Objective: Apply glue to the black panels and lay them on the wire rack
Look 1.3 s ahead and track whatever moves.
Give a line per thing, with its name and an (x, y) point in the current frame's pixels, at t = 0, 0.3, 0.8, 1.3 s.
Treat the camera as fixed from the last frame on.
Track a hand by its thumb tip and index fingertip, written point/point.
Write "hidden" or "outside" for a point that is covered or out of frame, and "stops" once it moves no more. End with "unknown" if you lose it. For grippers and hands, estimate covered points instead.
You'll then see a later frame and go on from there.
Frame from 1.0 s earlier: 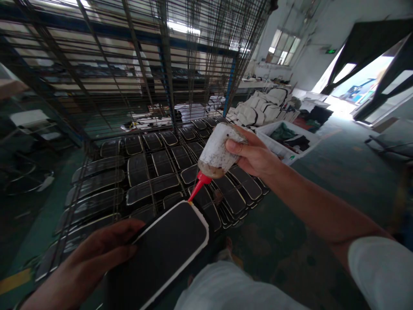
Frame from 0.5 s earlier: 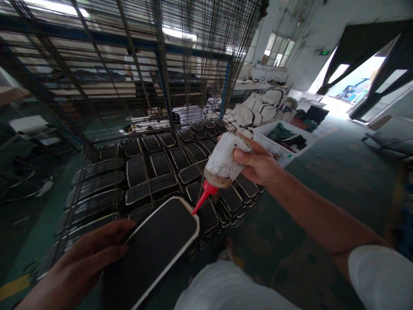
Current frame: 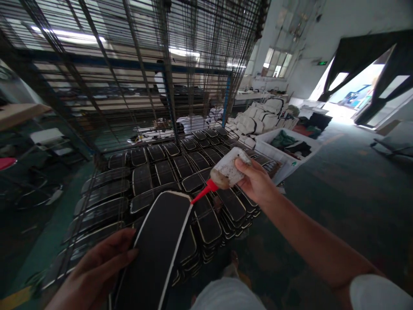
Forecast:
white glue bottle with red nozzle: (228, 170) (223, 175) (213, 194) (206, 216)
left hand: (137, 254)/(132, 233) (143, 251)/(137, 232) (148, 243)/(141, 229) (144, 240)/(138, 231)
right hand: (236, 161)/(234, 163) (231, 165)/(230, 168) (220, 186)/(219, 179) (212, 211)/(211, 191)

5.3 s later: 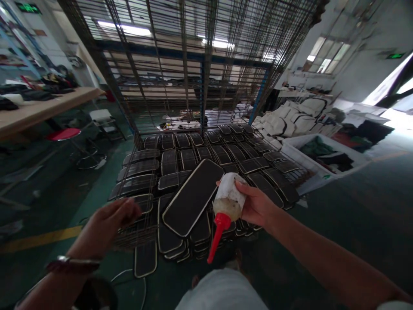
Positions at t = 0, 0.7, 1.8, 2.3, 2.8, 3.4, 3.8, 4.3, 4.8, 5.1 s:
white glue bottle with red nozzle: (228, 201) (239, 177) (241, 160) (233, 179) (229, 200) (230, 210) (218, 202) (211, 181) (218, 181) (226, 195)
black panel with white edging: (193, 197) (183, 208) (181, 213) (181, 216) (176, 219) (170, 212) (172, 205) (187, 213) (185, 213) (185, 207)
right hand: (234, 184)/(224, 186) (248, 165)/(240, 168) (248, 152)/(249, 150) (240, 172)/(240, 165) (237, 198)/(235, 177) (240, 209)/(235, 183) (228, 191)/(223, 190) (216, 179)/(218, 167) (222, 183)/(224, 163) (230, 178)/(222, 182)

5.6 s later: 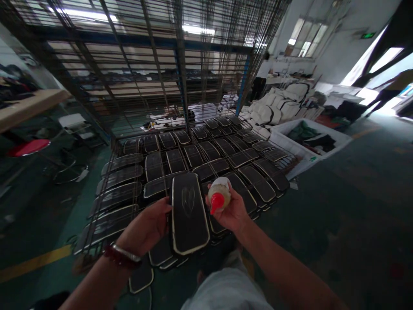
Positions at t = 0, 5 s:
left hand: (180, 209)/(183, 200) outside

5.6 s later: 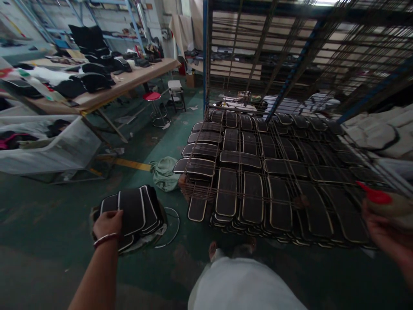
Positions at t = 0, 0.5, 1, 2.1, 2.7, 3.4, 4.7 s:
white glue bottle with red nozzle: hidden (362, 167) (409, 152) (405, 145) (390, 149) (399, 161) (349, 183)
black panel with white edging: (123, 212) (190, 196) (244, 214) (249, 214) (245, 210) hidden (244, 189)
left hand: (124, 208)/(120, 215) (178, 195)/(178, 179) (233, 201)/(238, 190) (237, 197)/(240, 187) (233, 194)/(236, 184) unknown

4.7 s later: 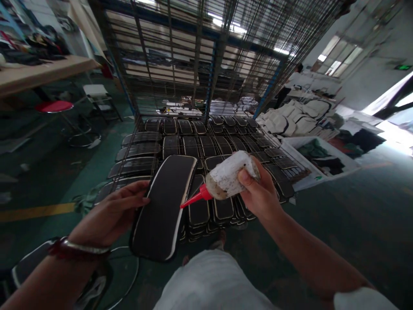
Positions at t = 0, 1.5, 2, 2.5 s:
white glue bottle with red nozzle: (228, 177) (232, 199) (224, 184) (196, 204)
black panel with white edging: (164, 207) (162, 186) (151, 171) (174, 167)
left hand: (155, 203)/(156, 184) (149, 199)/(136, 190) (149, 190)/(133, 186) (182, 178)/(180, 176)
right hand: (239, 171)/(237, 159) (245, 201)/(247, 174) (240, 177)/(233, 175) (213, 190)/(197, 184)

